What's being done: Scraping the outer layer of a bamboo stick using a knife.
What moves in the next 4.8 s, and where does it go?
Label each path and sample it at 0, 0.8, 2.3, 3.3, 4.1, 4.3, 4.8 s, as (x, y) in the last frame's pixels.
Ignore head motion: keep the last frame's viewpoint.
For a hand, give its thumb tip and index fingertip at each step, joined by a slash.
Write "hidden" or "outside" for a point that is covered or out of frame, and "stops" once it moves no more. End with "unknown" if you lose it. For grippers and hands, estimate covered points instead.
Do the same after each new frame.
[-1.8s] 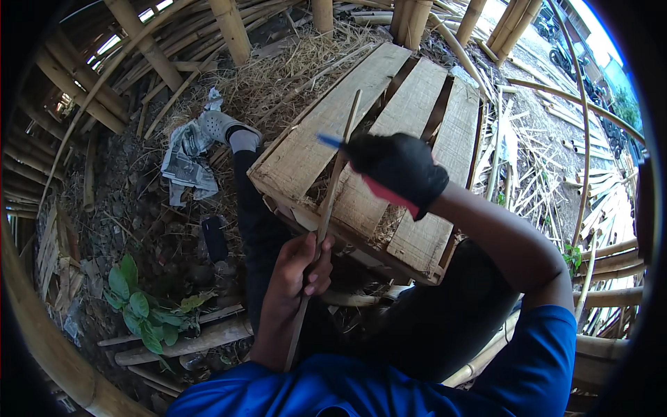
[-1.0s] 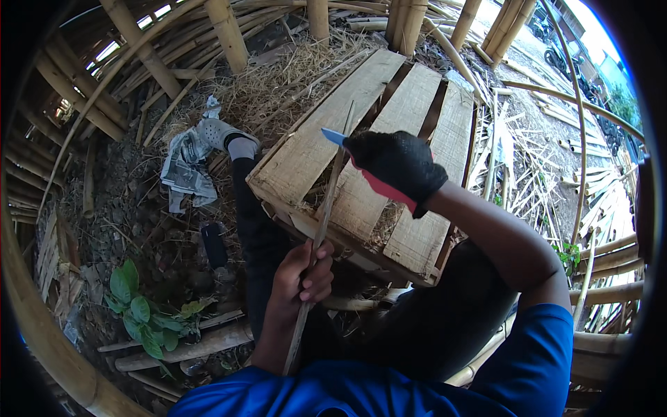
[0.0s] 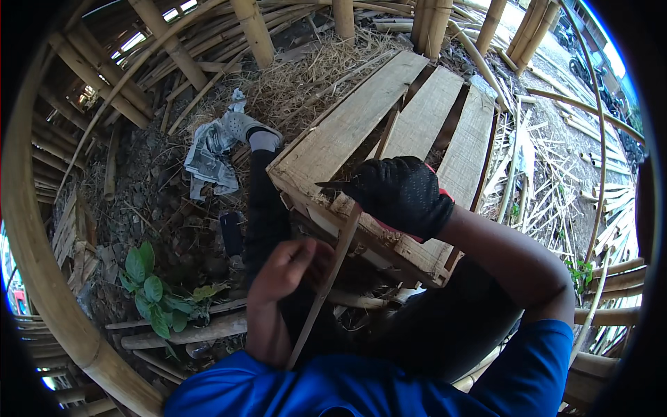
thin flat bamboo stick: (349, 229) (338, 244) (347, 240) (344, 235) stops
small steel-bladed knife: (342, 186) (338, 172) (350, 165) (351, 152) (387, 115) (385, 118) (386, 121)
left hand: (312, 237)/(328, 249) (274, 181)/(273, 160) (250, 194)/(247, 191) (237, 176)/(234, 166) (328, 236)/(342, 261) stops
right hand: (362, 196)/(355, 184) (353, 181)/(358, 174) (367, 172)/(370, 163) (363, 162)/(360, 153) (397, 122)/(397, 122) (396, 123)/(396, 127) (395, 133)/(390, 130)

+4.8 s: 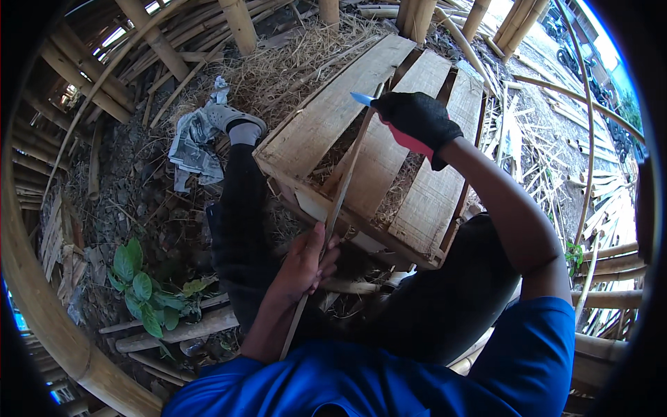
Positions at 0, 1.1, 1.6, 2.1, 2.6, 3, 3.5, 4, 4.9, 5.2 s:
small steel-bladed knife: (371, 102) (360, 116) (378, 98) (371, 93) (360, 89) (365, 86) (370, 85) (373, 89) (367, 99) (374, 92)
right hand: (381, 114)/(375, 112) (373, 122)/(373, 124) (385, 106)/(381, 106) (376, 79)/(386, 107) (362, 68)/(376, 98) (362, 65)/(378, 89) (369, 74)/(380, 99) (378, 78)/(389, 97) (376, 110)/(377, 121) (390, 98)/(381, 99)

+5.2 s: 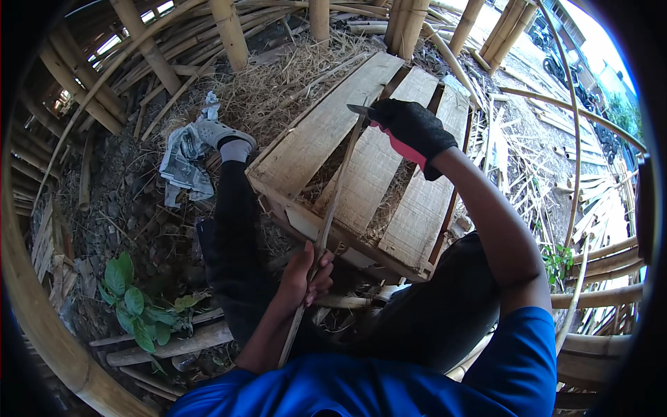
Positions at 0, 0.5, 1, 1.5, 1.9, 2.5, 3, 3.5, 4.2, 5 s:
small steel-bladed knife: (367, 112) (364, 106) (343, 136) (327, 181) (349, 167) (349, 157) (366, 115) (361, 125) (356, 145) (347, 166)
left hand: (306, 237)/(325, 264) (310, 235)/(326, 264) (305, 234)/(322, 261) (306, 234)/(324, 260) (308, 235)/(326, 262) (309, 235)/(326, 264) (310, 235)/(323, 264) (312, 233)/(323, 265) (322, 240)/(329, 263) (325, 243)/(330, 263)
right hand: (382, 117)/(374, 118) (369, 116)/(369, 120) (355, 141)/(354, 144) (345, 183)/(352, 184) (356, 167)/(359, 168) (366, 161)/(366, 158) (371, 119)/(378, 136) (371, 138)/(371, 134) (363, 143)/(379, 158) (346, 157)/(370, 168)

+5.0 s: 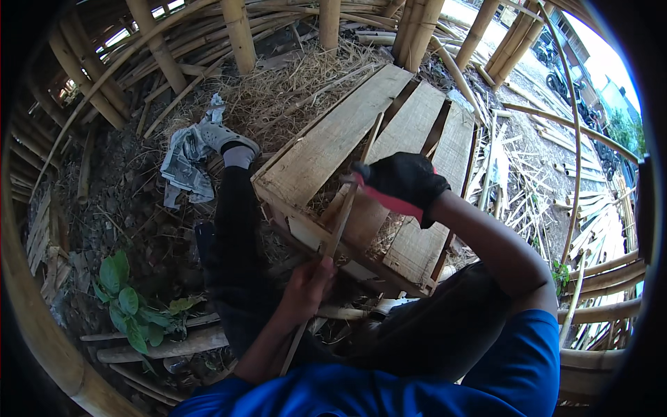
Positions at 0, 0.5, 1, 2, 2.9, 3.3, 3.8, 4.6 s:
thin flat bamboo stick: (337, 234) (335, 235) (337, 235) (329, 237) (327, 226) (335, 223) (329, 220) (329, 222)
small steel-bladed knife: (354, 179) (362, 150) (370, 140) (331, 213) (338, 191) (369, 110) (372, 109) (367, 99)
left hand: (329, 256)/(332, 276) (326, 256)/(333, 276) (314, 252)/(333, 272) (308, 248)/(326, 274) (303, 243)/(331, 274) (310, 244)/(317, 275) (313, 243)/(319, 275) (311, 248)/(317, 277)
right hand: (355, 171)/(377, 182) (365, 157)/(372, 163) (373, 149)/(372, 152) (337, 209)/(348, 214) (348, 219)/(350, 192) (373, 113)/(377, 110) (379, 116)/(380, 119) (373, 106)/(374, 113)

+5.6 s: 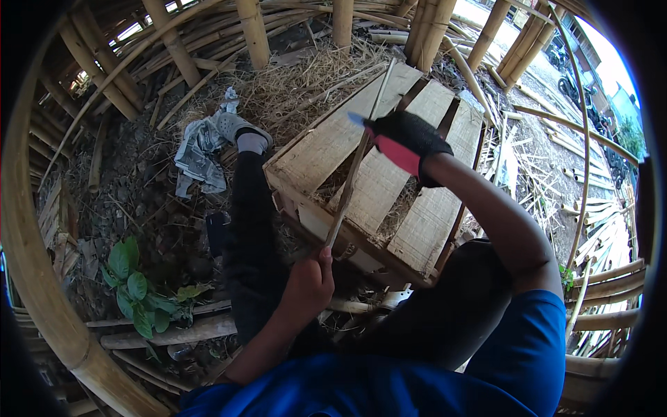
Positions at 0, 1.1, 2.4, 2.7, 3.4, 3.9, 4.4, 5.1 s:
thin flat bamboo stick: (342, 206) (343, 213) (342, 213) (341, 205) (347, 203) (347, 209) (342, 212) (337, 226)
small steel-bladed knife: (366, 123) (373, 110) (357, 184) (357, 182) (358, 172) (347, 153) (353, 143) (352, 139)
left hand: (328, 248)/(327, 262) (330, 252)/(328, 269) (327, 253)/(330, 269) (329, 226)/(341, 244) (339, 228)/(344, 242) (323, 252)/(340, 263) (321, 250)/(333, 262) (324, 220)/(339, 245)
right hand: (369, 121)/(378, 134) (367, 109)/(385, 129) (363, 186)/(370, 184) (368, 188)/(363, 182) (377, 178)/(374, 175) (358, 166)/(362, 155) (363, 157)/(367, 147) (362, 152)/(350, 142)

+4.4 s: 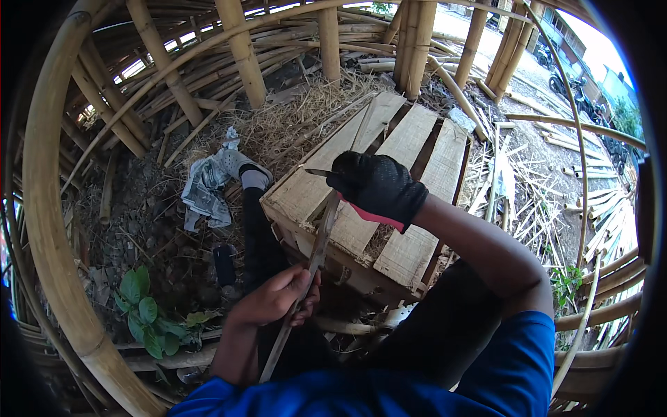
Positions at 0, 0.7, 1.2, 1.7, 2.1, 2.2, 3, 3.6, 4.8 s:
thin flat bamboo stick: (323, 236) (322, 249) (322, 238) (331, 251) (329, 248) (329, 248) (326, 251) (325, 252) (320, 254)
small steel-bladed knife: (328, 174) (328, 171) (369, 132) (362, 147) (362, 152) (362, 152) (345, 179) (356, 153) (347, 160)
left hand: (306, 269)/(321, 281) (310, 244)/(326, 266) (309, 234)/(326, 251) (316, 246)/(335, 262) (316, 250)/(328, 268) (317, 251)/(328, 268) (317, 251)/(325, 270) (315, 248)/(330, 267) (311, 247)/(324, 265)
right hand: (338, 185)/(341, 176) (337, 181)/(327, 174) (377, 133)/(379, 147) (371, 154)/(369, 155) (369, 154)/(372, 158) (367, 156)/(373, 161) (350, 180)/(353, 187) (359, 160)/(362, 165) (352, 166)/(355, 170)

